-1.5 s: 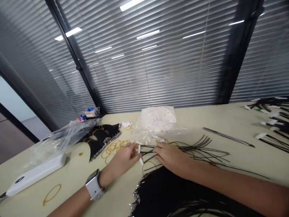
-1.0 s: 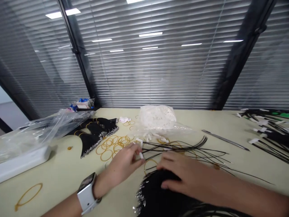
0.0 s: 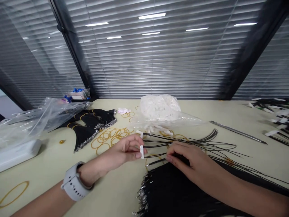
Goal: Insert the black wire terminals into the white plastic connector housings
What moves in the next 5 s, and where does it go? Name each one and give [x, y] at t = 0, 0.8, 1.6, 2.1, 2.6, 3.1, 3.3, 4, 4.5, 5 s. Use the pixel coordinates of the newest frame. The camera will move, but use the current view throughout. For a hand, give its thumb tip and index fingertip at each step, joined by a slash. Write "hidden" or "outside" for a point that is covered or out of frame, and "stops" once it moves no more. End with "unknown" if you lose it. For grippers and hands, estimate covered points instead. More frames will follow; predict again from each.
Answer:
white connector housing with black wires: [142, 152] [147, 154] [151, 158] [152, 160] [153, 162] [154, 167] [154, 165] [148, 148] [146, 150] [146, 150]
black wire with metal terminal: [166, 159] [164, 162] [164, 163] [164, 164] [164, 164] [164, 166] [165, 164] hidden hidden hidden
left hand: [144, 155]/[142, 147] [150, 154]/[147, 149] [154, 157]/[153, 152] [156, 160]/[154, 154] [158, 160]/[155, 153] [159, 165]/[157, 162] [158, 163]/[156, 162] [151, 151]/[149, 152] [151, 150]/[147, 146] [149, 151]/[147, 147]
right hand: [168, 155]/[169, 162] [170, 168]/[173, 173] [171, 163]/[172, 167] [169, 164]/[170, 169] [170, 164]/[169, 168] [170, 166]/[169, 170] [172, 166]/[172, 171] [174, 170]/[169, 167] [172, 166]/[168, 171] [171, 164]/[170, 169]

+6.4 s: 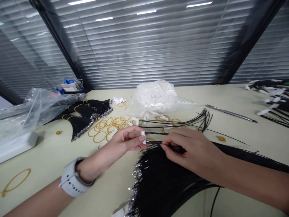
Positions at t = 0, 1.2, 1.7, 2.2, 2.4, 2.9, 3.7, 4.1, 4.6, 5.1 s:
white connector housing with black wires: [144, 137] [149, 145] [149, 143] [143, 139] [142, 138] [141, 137] [146, 141] [148, 144] [148, 144] [147, 140]
black wire with metal terminal: hidden hidden hidden [159, 154] [158, 143] [161, 144] [161, 146] [161, 148] [160, 149] [160, 144]
left hand: [147, 137]/[146, 136] [152, 144]/[149, 141] [153, 142]/[150, 140] [148, 138]/[145, 135] [146, 136]/[143, 134] [145, 136]/[143, 132] [150, 140]/[147, 139] [152, 142]/[149, 140] [152, 143]/[149, 140] [152, 140]/[147, 138]
right hand: [166, 144]/[169, 149] [164, 147]/[165, 151] [165, 147]/[166, 150] [165, 151]/[166, 158] [164, 144]/[161, 146] [168, 144]/[169, 149] [166, 148]/[166, 152] [166, 150]/[168, 156] [166, 151]/[168, 156] [165, 144]/[169, 150]

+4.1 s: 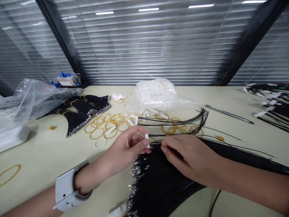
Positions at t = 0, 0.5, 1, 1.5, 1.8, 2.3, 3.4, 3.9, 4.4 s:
white connector housing with black wires: [147, 141] [148, 142] [146, 138] [143, 137] [142, 135] [141, 135] [146, 141] [148, 144] [149, 144]
black wire with metal terminal: hidden hidden hidden [159, 159] [160, 142] [162, 141] [160, 144] [158, 150] [158, 149]
left hand: [152, 140]/[148, 137] [152, 141]/[148, 137] [152, 137]/[147, 136] [147, 135]/[145, 133] [146, 135]/[143, 131] [145, 134]/[143, 130] [150, 141]/[148, 138] [154, 142]/[150, 140] [155, 142]/[150, 140]
right hand: [166, 149]/[168, 154] [166, 149]/[167, 154] [165, 142]/[168, 149] [163, 154]/[163, 160] [165, 141]/[163, 144] [167, 142]/[171, 147] [165, 146]/[165, 152] [161, 152]/[163, 154] [164, 150]/[161, 158]

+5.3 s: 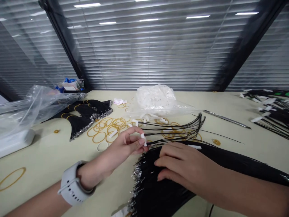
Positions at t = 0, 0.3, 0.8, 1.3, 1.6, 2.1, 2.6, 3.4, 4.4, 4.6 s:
white connector housing with black wires: [144, 140] [144, 140] [146, 142] [147, 144] [148, 144] [146, 143] [147, 143] [150, 148] [153, 149] [154, 149]
black wire with metal terminal: hidden [159, 166] [160, 144] [158, 168] [159, 176] [163, 142] [163, 142] [161, 145] [160, 148] [160, 148]
left hand: [147, 139]/[145, 136] [148, 139]/[145, 137] [149, 142]/[146, 140] [151, 143]/[148, 140] [151, 144]/[148, 141] [151, 143]/[148, 139] [150, 144]/[147, 140] [154, 150]/[154, 147] [157, 151]/[158, 149] [157, 152]/[158, 150]
right hand: [160, 172]/[157, 166] [165, 163]/[167, 171] [164, 145]/[164, 149] [163, 164]/[165, 169] [163, 173]/[164, 180] [167, 143]/[170, 148] [166, 143]/[168, 149] [166, 147]/[168, 151] [166, 151]/[163, 152] [165, 151]/[163, 151]

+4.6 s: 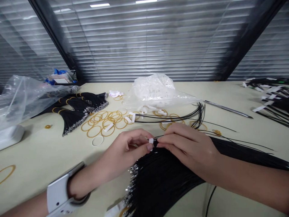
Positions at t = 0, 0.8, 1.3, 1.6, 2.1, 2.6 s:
white connector housing with black wires: [151, 143] [145, 136] [144, 138] [148, 143] [150, 146] [152, 152]
black wire with metal terminal: hidden [154, 157] [160, 139] [155, 141] [158, 143] [159, 149]
left hand: [154, 146]/[155, 144] [150, 136]/[147, 133] [149, 136]/[146, 139] [153, 141]/[151, 144] [155, 144]/[153, 148] [157, 149]/[156, 152]
right hand: [163, 144]/[160, 144] [160, 154]/[164, 156] [165, 137]/[166, 142] [170, 150]/[154, 141] [167, 146]/[157, 140] [172, 151]/[177, 167]

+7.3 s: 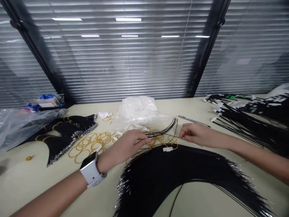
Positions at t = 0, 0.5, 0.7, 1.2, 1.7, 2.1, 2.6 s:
yellow rubber band: hidden [169, 136] [169, 136] [193, 135] [188, 141] [193, 121] [188, 113]
left hand: [151, 140]/[151, 146] [148, 138]/[148, 135] [153, 145]/[153, 143] [147, 149]/[151, 151] [148, 145]/[151, 149] [144, 141]/[146, 146] [143, 146]/[146, 149]
right hand: [183, 136]/[180, 138] [175, 137]/[176, 139] [175, 138]/[179, 140] [187, 134]/[191, 137] [185, 140]/[185, 143] [188, 118]/[188, 119] [173, 135]/[173, 136]

